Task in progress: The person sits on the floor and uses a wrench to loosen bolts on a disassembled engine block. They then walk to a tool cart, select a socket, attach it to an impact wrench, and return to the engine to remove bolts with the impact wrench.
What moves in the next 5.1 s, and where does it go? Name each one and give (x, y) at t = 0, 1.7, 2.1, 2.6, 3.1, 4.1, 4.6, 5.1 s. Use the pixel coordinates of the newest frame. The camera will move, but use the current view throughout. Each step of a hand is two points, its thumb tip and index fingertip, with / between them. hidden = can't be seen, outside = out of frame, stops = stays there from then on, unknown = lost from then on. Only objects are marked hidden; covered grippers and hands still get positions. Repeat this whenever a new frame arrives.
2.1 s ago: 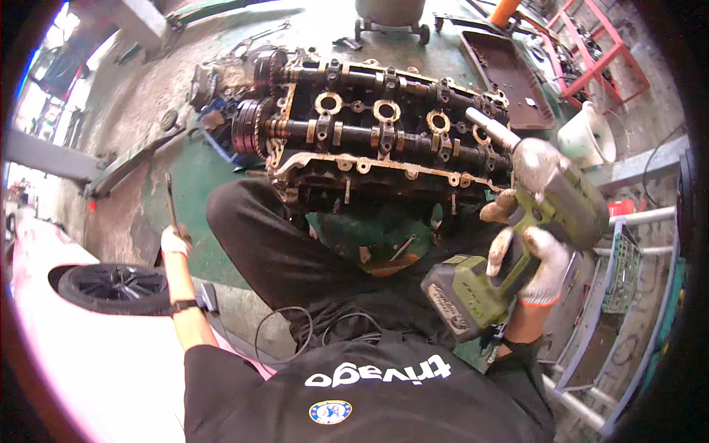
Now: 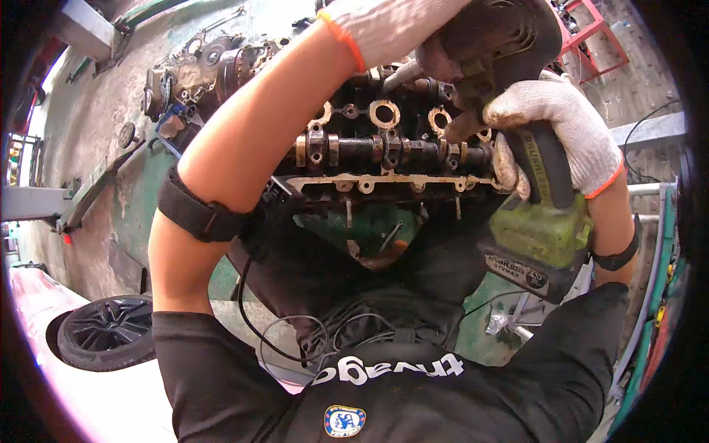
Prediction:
green cordless impact wrench with socket: (518, 116) (531, 66) (531, 67) (526, 72) (525, 78) (571, 93) (569, 162) (503, 104)
left hand: outside outside (506, 1)/outside (500, 4)/outside (396, 88)/(396, 64) (399, 88)/(388, 74) (373, 37)/(363, 39) (399, 23)/(398, 25)
right hand: (504, 109)/(481, 128) (509, 71)/(512, 80) (508, 74)/(504, 82) (504, 82)/(497, 80) (502, 100)/(489, 90) (550, 100)/(531, 77) (561, 190)/(539, 154) (505, 118)/(495, 110)

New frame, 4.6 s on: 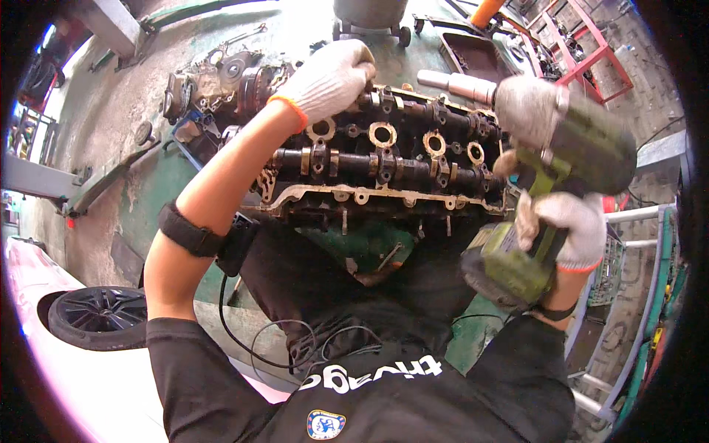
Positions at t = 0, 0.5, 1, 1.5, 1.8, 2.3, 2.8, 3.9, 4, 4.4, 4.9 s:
green cordless impact wrench with socket: (548, 177) (491, 127) (485, 112) (476, 68) (492, 81) (493, 87) (492, 88) (546, 185) (539, 202) (532, 233) (508, 210)
left hand: (376, 65)/(368, 66) (401, 52)/(402, 54) (397, 54)/(406, 66) (416, 61)/(419, 64) (413, 85)/(427, 83) (414, 66)/(417, 77) (407, 72)/(417, 77) (396, 87)/(399, 81) (389, 92)/(394, 87) (383, 67)/(387, 59) (264, 35)/(272, 44)
right hand: (539, 203)/(520, 171) (483, 136)/(476, 130) (457, 111)/(454, 102) (458, 79)/(458, 67) (468, 95)/(447, 73) (471, 102)/(451, 77) (465, 100)/(464, 86) (532, 201)/(516, 150) (527, 226)/(508, 180) (492, 253)/(499, 199) (500, 232)/(482, 187)

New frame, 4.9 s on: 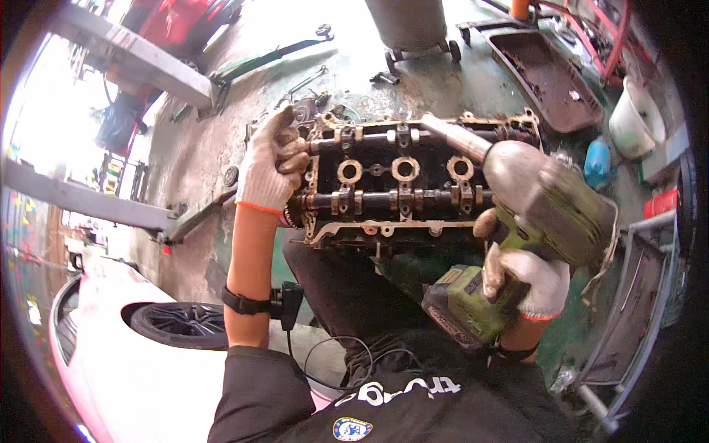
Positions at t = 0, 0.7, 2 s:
green cordless impact wrench with socket: (526, 233) (394, 171) (417, 61)
left hand: (281, 107)/(291, 112) (339, 78)/(364, 92) (378, 105)/(385, 93)
right hand: (512, 259)/(498, 209) (374, 195)/(375, 173) (359, 114)/(377, 106)

